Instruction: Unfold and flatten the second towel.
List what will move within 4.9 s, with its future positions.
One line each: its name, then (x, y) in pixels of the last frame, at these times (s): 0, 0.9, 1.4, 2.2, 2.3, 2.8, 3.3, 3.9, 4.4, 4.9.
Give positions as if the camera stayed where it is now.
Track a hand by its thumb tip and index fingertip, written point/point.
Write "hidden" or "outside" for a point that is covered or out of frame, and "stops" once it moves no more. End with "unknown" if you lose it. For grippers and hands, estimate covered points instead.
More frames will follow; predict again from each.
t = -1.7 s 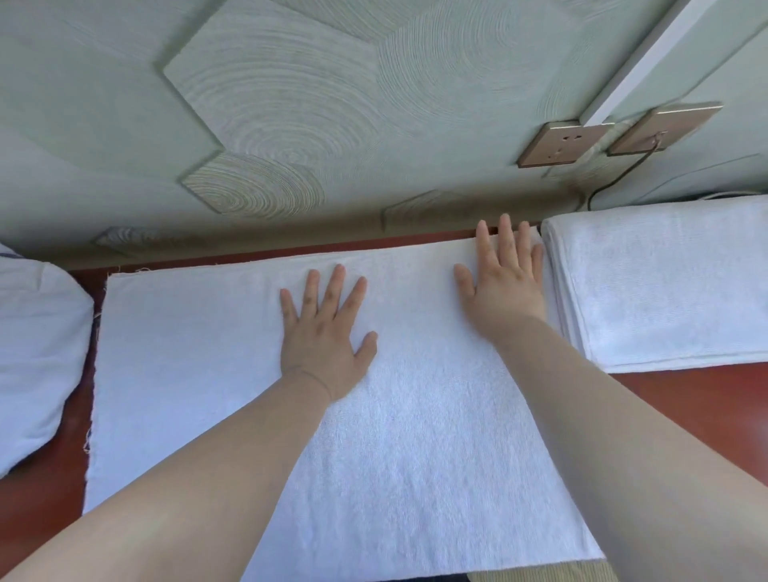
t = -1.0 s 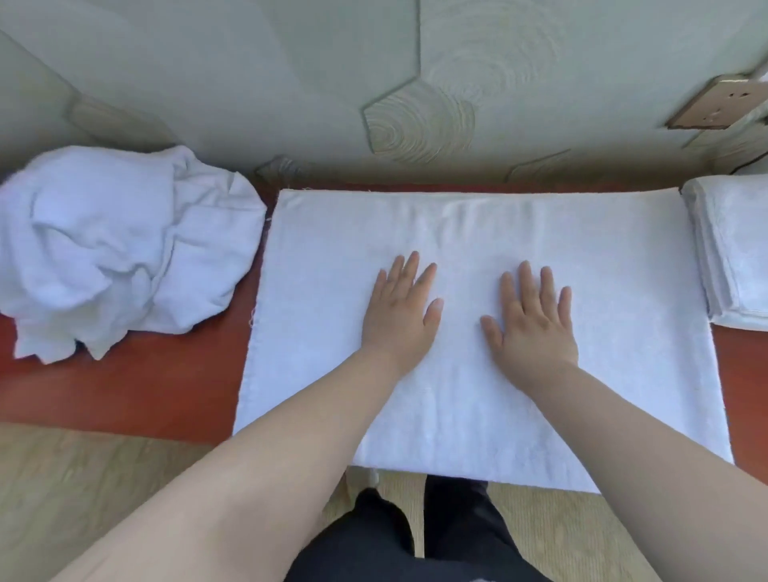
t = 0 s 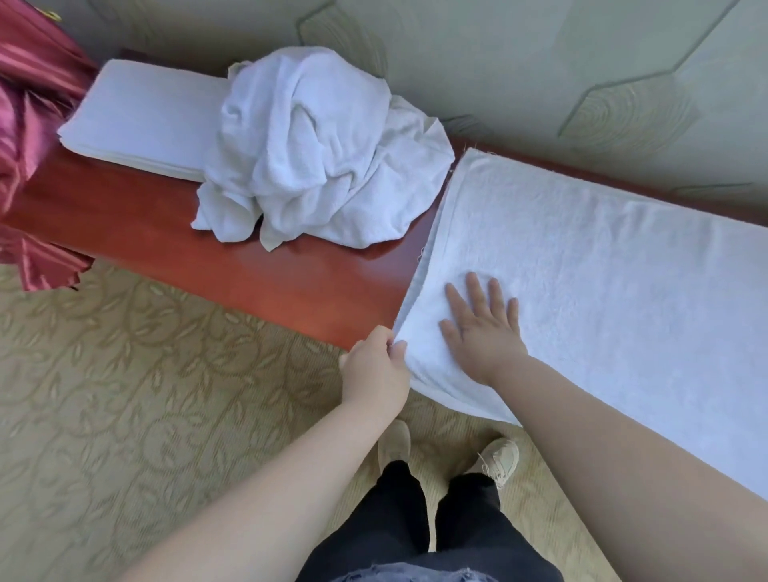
white towel with frayed edge: (600, 318) (591, 307) (567, 322) (556, 300) (557, 302) (549, 299) (542, 292) (588, 298) (602, 316) (605, 321)
left hand: (395, 343)/(393, 356) (376, 344)/(374, 356) (392, 345)/(389, 334) (449, 316)/(436, 268) (446, 307)/(428, 261) (450, 288)/(443, 243) (451, 289)/(430, 240) (448, 289)/(435, 242) (447, 286)/(434, 238) (570, 305)/(573, 260)
right hand: (447, 320)/(453, 284) (407, 299)/(405, 261) (431, 246)/(416, 240) (418, 231)/(441, 185) (432, 219)/(449, 179) (447, 183)/(441, 174) (462, 164)/(477, 142) (468, 198)/(481, 165) (621, 273)/(641, 245) (713, 347)/(749, 319)

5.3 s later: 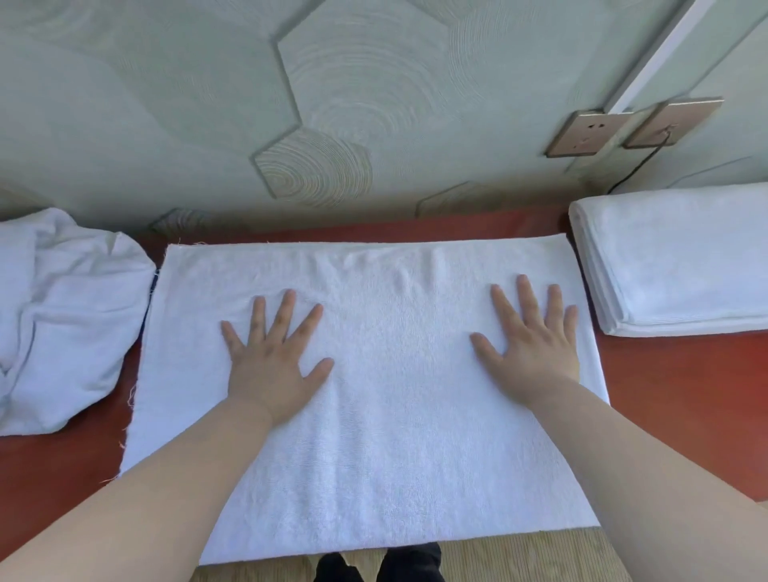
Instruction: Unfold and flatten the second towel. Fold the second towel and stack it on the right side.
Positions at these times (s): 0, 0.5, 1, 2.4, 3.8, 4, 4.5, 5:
white towel with frayed edge: (372, 384) (377, 384) (384, 377) (380, 382) (380, 389) (378, 382) (386, 460) outside
left hand: (327, 354)/(312, 304) (397, 334)/(390, 284) (400, 307)/(387, 259) (354, 385)/(345, 340) (218, 516)/(200, 495) (244, 521)/(234, 511) outside outside
right hand: (480, 332)/(500, 285) (503, 273)/(506, 242) (505, 247)/(506, 220) (403, 415)/(417, 367) (565, 493)/(576, 472) (536, 507)/(551, 488) outside outside

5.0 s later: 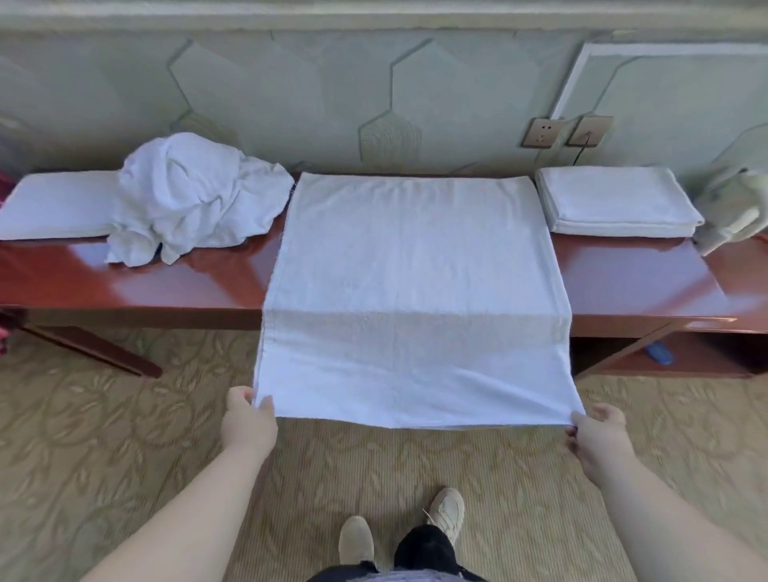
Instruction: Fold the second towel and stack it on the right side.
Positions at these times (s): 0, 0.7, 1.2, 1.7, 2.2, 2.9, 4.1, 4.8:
white towel with frayed edge: (416, 300) (420, 303) (417, 299) (406, 313) (418, 303) (431, 318) (450, 309) (420, 248)
left hand: (263, 398)/(252, 394) (225, 372)/(228, 408) (213, 353)/(217, 401) (252, 385)/(243, 400) (211, 375)/(216, 386) (216, 389)/(218, 370) (226, 359)/(231, 366) (256, 210)/(260, 209)
right hand: (575, 421)/(588, 407) (608, 413)/(607, 401) (635, 427)/(634, 405) (635, 427)/(615, 409) (652, 425)/(647, 411) (661, 424)/(641, 415) (688, 389)/(667, 387) (602, 205)/(603, 202)

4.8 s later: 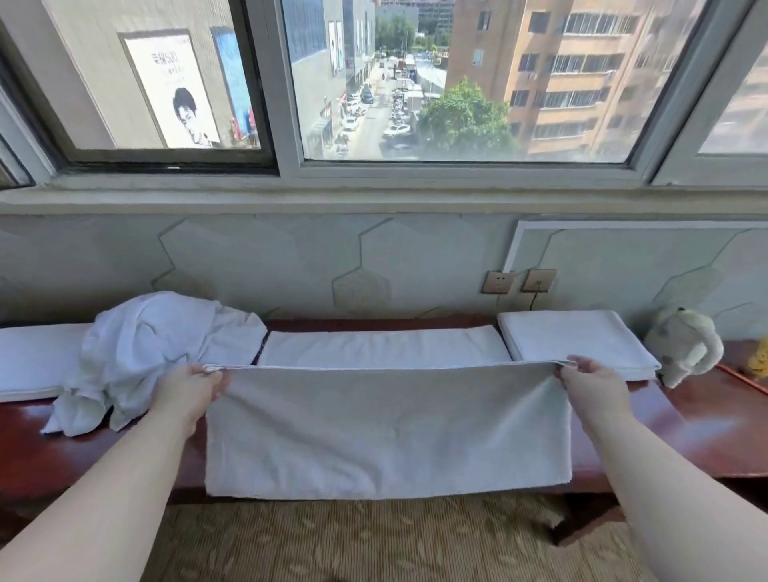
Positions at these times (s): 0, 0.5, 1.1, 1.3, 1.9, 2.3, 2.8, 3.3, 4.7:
white towel with frayed edge: (388, 418) (382, 378) (390, 374) (392, 374) (391, 373) (386, 375) (385, 371) (388, 370) (393, 383)
left hand: (219, 378)/(223, 376) (239, 317)/(245, 320) (270, 316)/(268, 323) (280, 323)/(281, 328) (286, 320)/(280, 328) (284, 339)/(268, 346) (269, 386)/(252, 402) (251, 420)/(251, 430) (379, 459)/(375, 420)
right hand: (561, 371)/(561, 367) (527, 309)/(523, 312) (488, 316)/(495, 318) (485, 315)/(491, 317) (481, 324)/(495, 314) (478, 358)/(486, 345) (516, 399)/(531, 387) (530, 416)/(529, 423) (428, 466)/(418, 430)

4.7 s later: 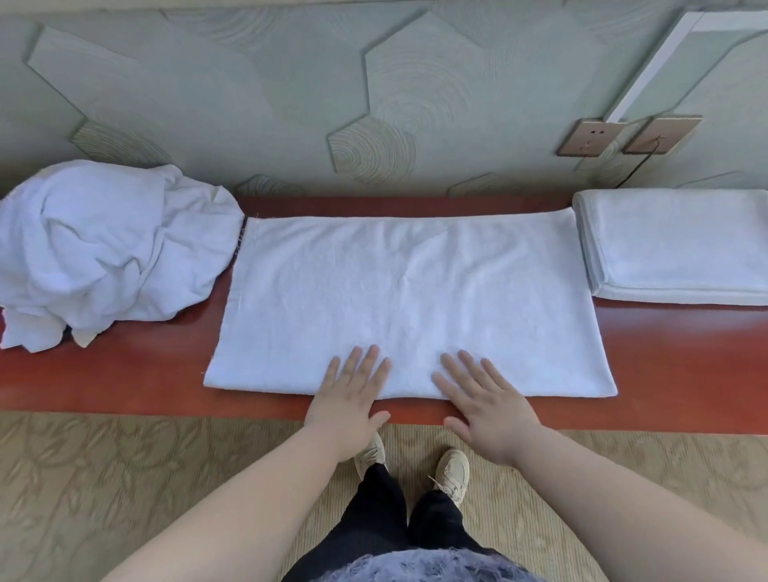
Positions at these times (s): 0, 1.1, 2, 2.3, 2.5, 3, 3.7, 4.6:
white towel with frayed edge: (410, 305) (410, 303) (422, 298) (418, 299) (414, 305) (414, 309) (389, 295) (355, 299)
left hand: (388, 402)/(385, 354) (411, 344)/(418, 298) (493, 281)/(489, 239) (496, 277)/(482, 233) (494, 275)/(481, 232) (438, 364)/(415, 314) (254, 363)/(217, 337) (270, 362)/(246, 321)
right hand: (448, 413)/(440, 367) (466, 302)/(474, 270) (524, 245)/(539, 218) (523, 245)/(535, 220) (539, 305)/(548, 272) (512, 348)/(530, 310) (320, 322)/(323, 285) (254, 230)/(268, 209)

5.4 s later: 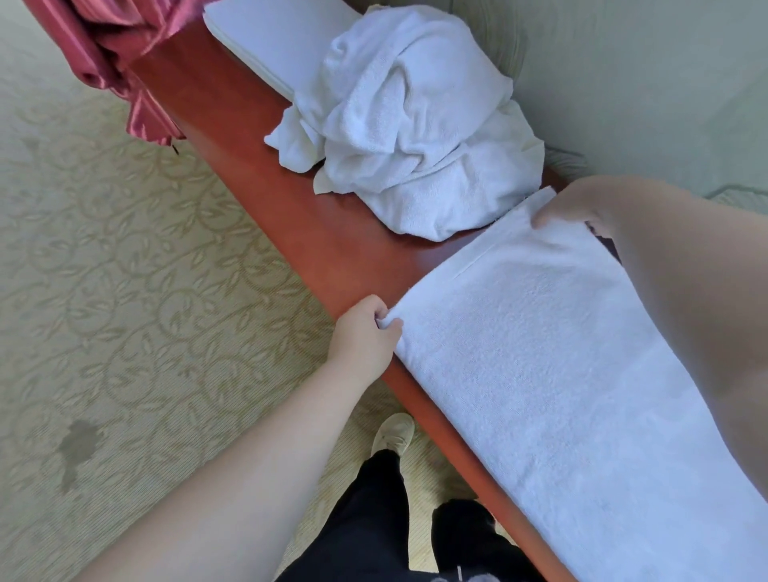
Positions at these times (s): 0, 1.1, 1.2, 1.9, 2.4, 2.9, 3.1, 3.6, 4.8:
white towel with frayed edge: (588, 396) (726, 522) (707, 511) (706, 512) (701, 513) (704, 518) (703, 519) (713, 521) (708, 528)
left hand: (395, 319)/(379, 324) (522, 500)/(550, 501) (525, 503)/(557, 502) (529, 530)/(563, 535) (516, 474)/(566, 438) (508, 483)/(568, 458) (545, 531)/(588, 482) (564, 487)/(538, 385) (534, 423)/(568, 385)
right hand: (529, 239)/(559, 222) (731, 310)/(699, 320) (693, 334)/(663, 332) (727, 352)/(731, 344) (728, 378)/(736, 342) (745, 397)/(748, 360) (725, 389)/(749, 359) (582, 353)/(585, 307) (529, 488)/(570, 443)

